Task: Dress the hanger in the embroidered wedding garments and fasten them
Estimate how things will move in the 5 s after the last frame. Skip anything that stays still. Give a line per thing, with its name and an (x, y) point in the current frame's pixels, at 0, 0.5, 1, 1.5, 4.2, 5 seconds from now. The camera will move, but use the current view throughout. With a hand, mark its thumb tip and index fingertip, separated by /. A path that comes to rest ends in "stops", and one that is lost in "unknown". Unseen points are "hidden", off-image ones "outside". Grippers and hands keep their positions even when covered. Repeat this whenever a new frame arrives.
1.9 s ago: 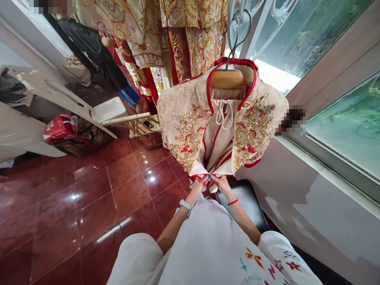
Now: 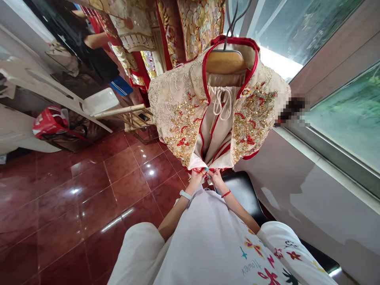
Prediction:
right hand: (203, 169)/(207, 172) (208, 168)/(208, 170) (207, 171)/(208, 175) stops

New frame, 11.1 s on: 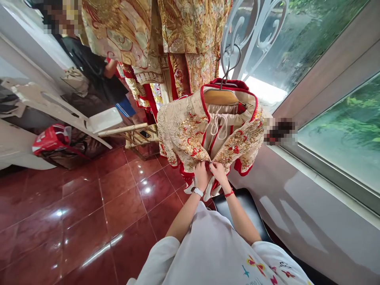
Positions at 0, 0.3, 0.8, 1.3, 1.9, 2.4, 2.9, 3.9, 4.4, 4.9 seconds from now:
left hand: (205, 166)/(206, 163) (208, 168)/(209, 168) (208, 168)/(209, 171) (208, 170)/(208, 173) (216, 147)/(216, 151) (218, 150)/(218, 153) (165, 123)/(152, 116) (162, 151)/(161, 148) (180, 160)/(180, 161) (178, 169)/(175, 170)
right hand: (209, 164)/(212, 170) (210, 166)/(214, 172) (216, 142)/(222, 150) (216, 142)/(221, 154) (216, 136)/(222, 146) (221, 122)/(230, 133) (274, 119)/(269, 124) unknown

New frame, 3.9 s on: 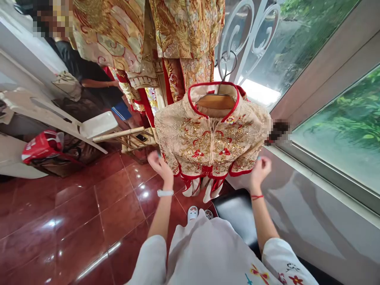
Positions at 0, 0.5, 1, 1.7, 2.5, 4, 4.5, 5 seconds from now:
left hand: (160, 156)/(158, 153) (178, 164)/(178, 166) (177, 174)/(174, 174) (205, 148)/(204, 146) (212, 144)/(211, 150) unknown

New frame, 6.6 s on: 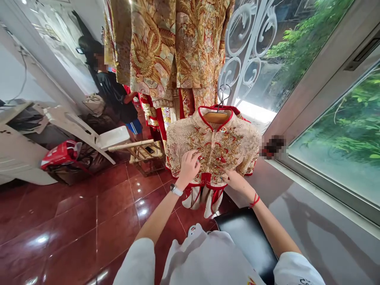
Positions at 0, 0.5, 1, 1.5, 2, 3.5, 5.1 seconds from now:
left hand: (196, 160)/(201, 153) (216, 131)/(215, 131) (214, 132)/(216, 131) (216, 134)/(218, 134) (213, 142)/(218, 138) (200, 177)/(201, 179) (189, 186)/(194, 186)

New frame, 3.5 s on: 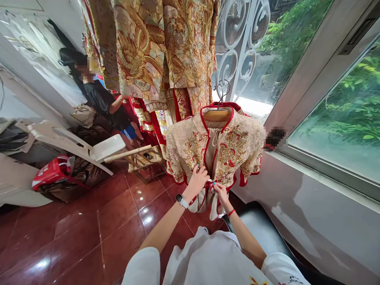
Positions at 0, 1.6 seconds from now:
left hand: (205, 179)/(206, 180) (196, 190)/(200, 189)

